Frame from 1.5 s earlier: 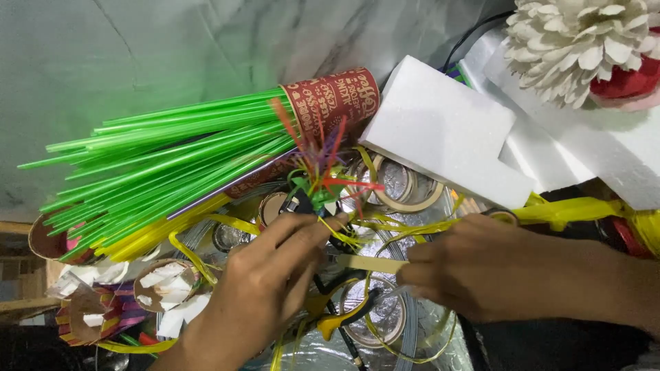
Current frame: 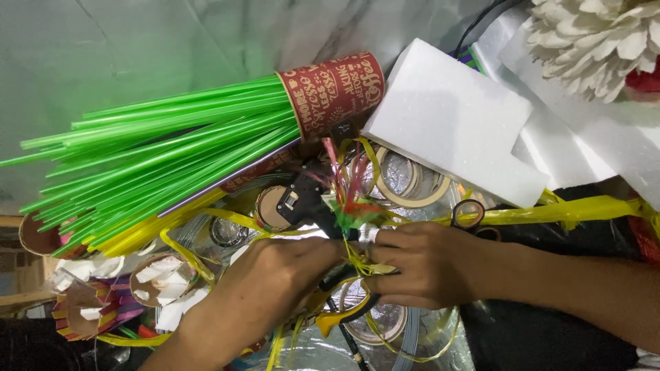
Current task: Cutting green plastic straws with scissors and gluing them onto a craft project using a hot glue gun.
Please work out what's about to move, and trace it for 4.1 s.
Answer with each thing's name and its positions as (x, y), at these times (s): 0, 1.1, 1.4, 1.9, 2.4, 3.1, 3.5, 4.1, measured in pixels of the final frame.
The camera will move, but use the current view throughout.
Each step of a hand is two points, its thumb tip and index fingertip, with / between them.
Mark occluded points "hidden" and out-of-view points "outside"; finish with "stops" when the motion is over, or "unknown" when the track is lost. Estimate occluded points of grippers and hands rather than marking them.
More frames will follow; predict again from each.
multicolored fringed straw flower: (349, 204) (346, 188) (371, 207) (368, 206) (367, 193) (374, 193) (364, 190) (323, 181)
yellow fringed straw piece: (359, 262) (372, 231) (373, 228) (374, 224) (375, 220) hidden hidden (348, 233)
left hand: (314, 278)/(348, 258) (332, 256)/(363, 219) (348, 264)/(364, 240) (342, 252)/(338, 252) (334, 240)/(323, 229) (345, 238)/(348, 204) (347, 234)/(347, 204) (335, 227)/(335, 219)
right hand: (374, 298)/(371, 285) (392, 248)/(382, 213) (379, 261)/(369, 236) (393, 234)/(394, 247) (435, 224)/(434, 219) (384, 246)/(373, 217) (370, 238)/(376, 212) (345, 216)/(344, 217)

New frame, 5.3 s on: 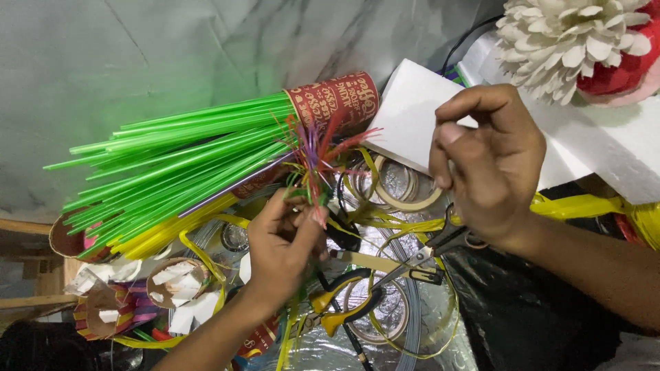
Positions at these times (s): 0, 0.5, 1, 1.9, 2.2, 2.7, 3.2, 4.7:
multicolored fringed straw flower: (313, 173) (296, 192) (271, 207) (333, 179) (335, 179) (334, 178) (331, 173) (314, 175)
yellow fringed straw piece: hidden (336, 240) (332, 198) (355, 226) (355, 225) (358, 223) (359, 216) (352, 213)
left hand: (323, 212)/(323, 213) (307, 229)/(306, 244) (330, 222)/(331, 214) (339, 224)/(342, 228) (339, 221)/(336, 227) (335, 224)/(341, 224) (336, 218)/(344, 218) (340, 223)/(349, 220)
right hand: (449, 128)/(447, 116) (342, 268)/(340, 266) (349, 267)/(366, 259) (367, 228)/(359, 221) (365, 226)/(363, 223) (367, 236)/(358, 218) (380, 203)/(373, 199) (374, 218)/(366, 205)

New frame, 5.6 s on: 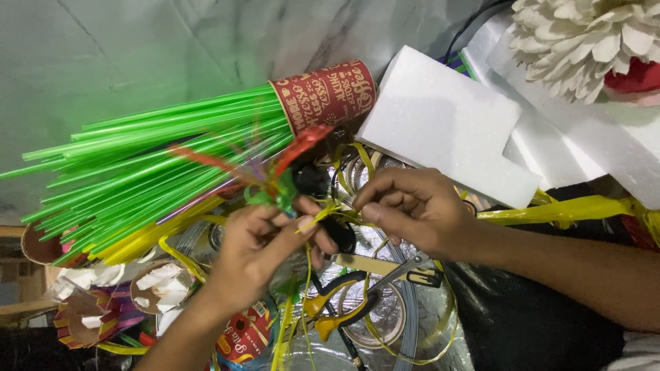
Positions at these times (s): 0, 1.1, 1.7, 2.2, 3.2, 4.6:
multicolored fringed straw flower: (272, 179) (286, 206) (308, 216) (379, 292) (369, 246) (369, 246)
yellow fringed straw piece: (325, 213) (326, 251) hidden hidden (367, 297) (367, 297)
left hand: (309, 223)/(321, 224) (302, 252)/(315, 239) (304, 266)/(305, 258) (351, 300)/(351, 301) (35, 329)/(40, 312) (106, 257)/(87, 243)
right hand: (365, 212)/(357, 210) (362, 318)/(367, 309) (343, 324)/(353, 318) outside/(451, 342) (427, 329)/(444, 306) (405, 220)/(389, 225)

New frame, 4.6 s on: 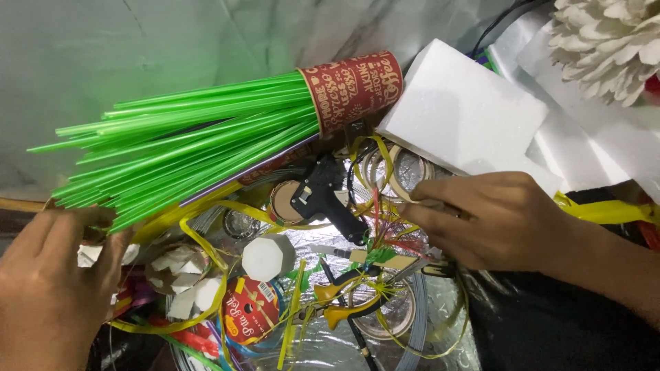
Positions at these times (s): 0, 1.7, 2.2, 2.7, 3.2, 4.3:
black-handled scissors: (425, 260) (425, 260) (425, 260) (438, 248) (435, 249) (436, 253)
long green plastic straw: hidden (146, 242) (377, 298) (360, 227) (345, 233) (316, 217)
left hand: (124, 234)/(107, 219) (111, 272)/(118, 253) (340, 318)/(344, 299) (362, 238)/(393, 209) (342, 250)/(371, 216) (317, 224)/(334, 205)
right hand: (426, 212)/(410, 216) (339, 225)/(322, 175) (425, 299)/(401, 284) (503, 259)/(456, 244) (500, 249)/(460, 234) (502, 292)/(461, 241)

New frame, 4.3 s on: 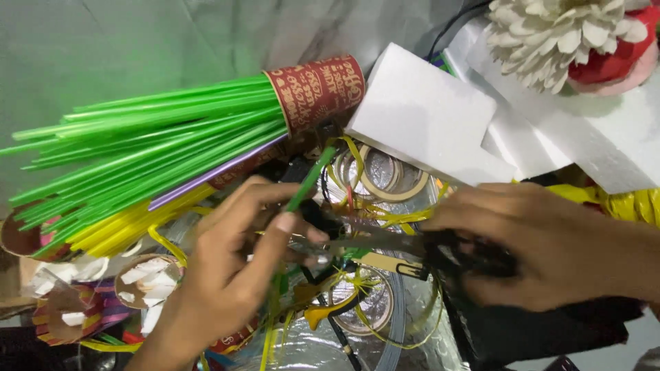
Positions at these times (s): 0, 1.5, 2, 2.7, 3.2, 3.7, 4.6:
black-handled scissors: (407, 244) (376, 228) (374, 230) (377, 240) (375, 220) (362, 251) (399, 188)
long green plastic straw: (289, 214) (337, 216) (337, 223) (340, 234) (339, 219) (322, 238) (296, 267)
short green straw piece: hidden hidden hidden hidden hidden (378, 238) (306, 210)
left hand: (289, 220)/(306, 202) (339, 223)/(347, 224) (343, 224)/(354, 221) (353, 234)/(363, 233) (352, 234)/(336, 210) (356, 246)/(375, 225) (295, 239)/(287, 239)
right hand: (470, 277)/(430, 231) (406, 264)/(379, 215) (408, 268)/(376, 219) (408, 279)/(377, 227) (404, 266)/(377, 212) (399, 292)/(372, 244) (398, 240)/(404, 177)

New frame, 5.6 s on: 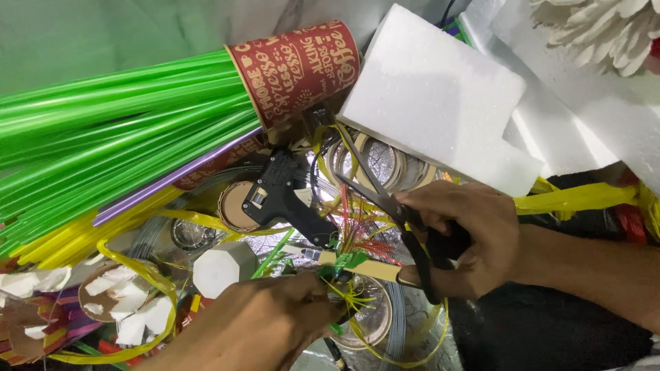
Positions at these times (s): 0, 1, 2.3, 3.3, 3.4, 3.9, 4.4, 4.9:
black-handled scissors: (396, 211) (386, 250) (396, 260) (389, 262) stops
short green straw piece: (332, 325) hidden (261, 207) (293, 211) (293, 210) (304, 220) (304, 219) (313, 223)
left hand: (307, 338)/(319, 330) (325, 246)/(347, 221) (262, 214)/(272, 210) (309, 224)/(314, 213) (309, 223)/(313, 212) (317, 227)/(323, 221) (313, 228)/(319, 212) (324, 232)/(333, 224)
right hand: (402, 272)/(403, 195) (406, 306)/(392, 238) (454, 325)/(395, 257) (433, 329)/(389, 255) (425, 325)/(389, 256) (423, 327)/(385, 256) stops

